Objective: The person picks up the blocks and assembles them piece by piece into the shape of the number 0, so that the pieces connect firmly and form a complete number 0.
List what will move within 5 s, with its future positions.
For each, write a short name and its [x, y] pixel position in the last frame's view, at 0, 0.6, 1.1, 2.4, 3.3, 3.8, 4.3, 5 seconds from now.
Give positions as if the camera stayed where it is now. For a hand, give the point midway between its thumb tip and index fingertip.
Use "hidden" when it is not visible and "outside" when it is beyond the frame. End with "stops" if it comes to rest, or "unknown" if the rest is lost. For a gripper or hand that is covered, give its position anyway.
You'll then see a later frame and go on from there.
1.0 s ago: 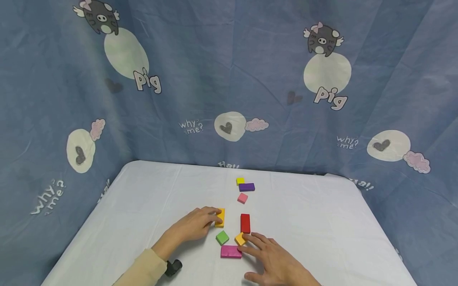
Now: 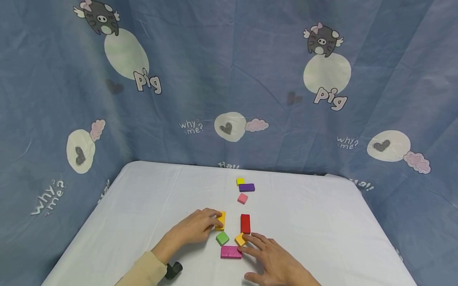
right hand: [233, 260] [234, 260] [234, 260] [245, 219] [238, 206] [238, 208] [236, 209] [238, 212]

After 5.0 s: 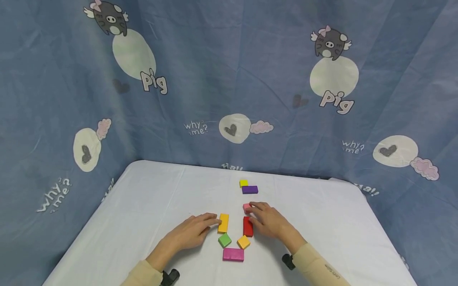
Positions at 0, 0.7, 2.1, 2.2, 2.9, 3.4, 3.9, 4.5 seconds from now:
left hand: [209, 225] [210, 229] [209, 229] [209, 229] [209, 227] [209, 206] [220, 191] [225, 188]
right hand: [242, 214] [245, 216] [243, 217] [243, 217] [240, 247] [238, 251] stops

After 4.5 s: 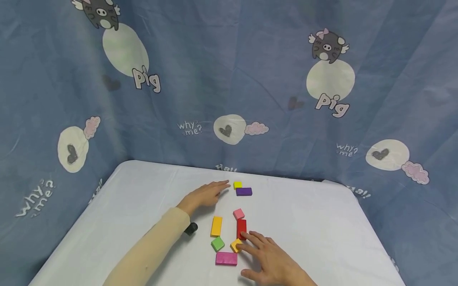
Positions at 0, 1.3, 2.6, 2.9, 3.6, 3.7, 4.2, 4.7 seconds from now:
small bright yellow square block: [238, 185] [230, 186] [224, 195] [224, 198] [222, 201] [222, 201] [221, 208] [221, 210]
left hand: [219, 190] [222, 193] [216, 199] [215, 201] [215, 204] [215, 205] [212, 209] [212, 211]

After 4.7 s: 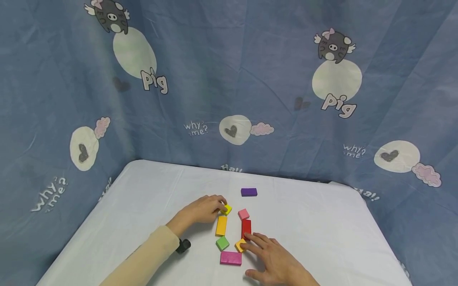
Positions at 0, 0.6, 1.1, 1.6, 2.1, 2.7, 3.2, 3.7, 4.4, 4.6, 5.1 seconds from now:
long dark purple block: [249, 191] [249, 191] [249, 191] [249, 191] [249, 191] [249, 191] [249, 192] [242, 194] [238, 201] stops
left hand: [216, 211] [216, 212] [215, 212] [215, 213] [219, 200] [228, 196] [231, 198] [225, 199] [224, 202] stops

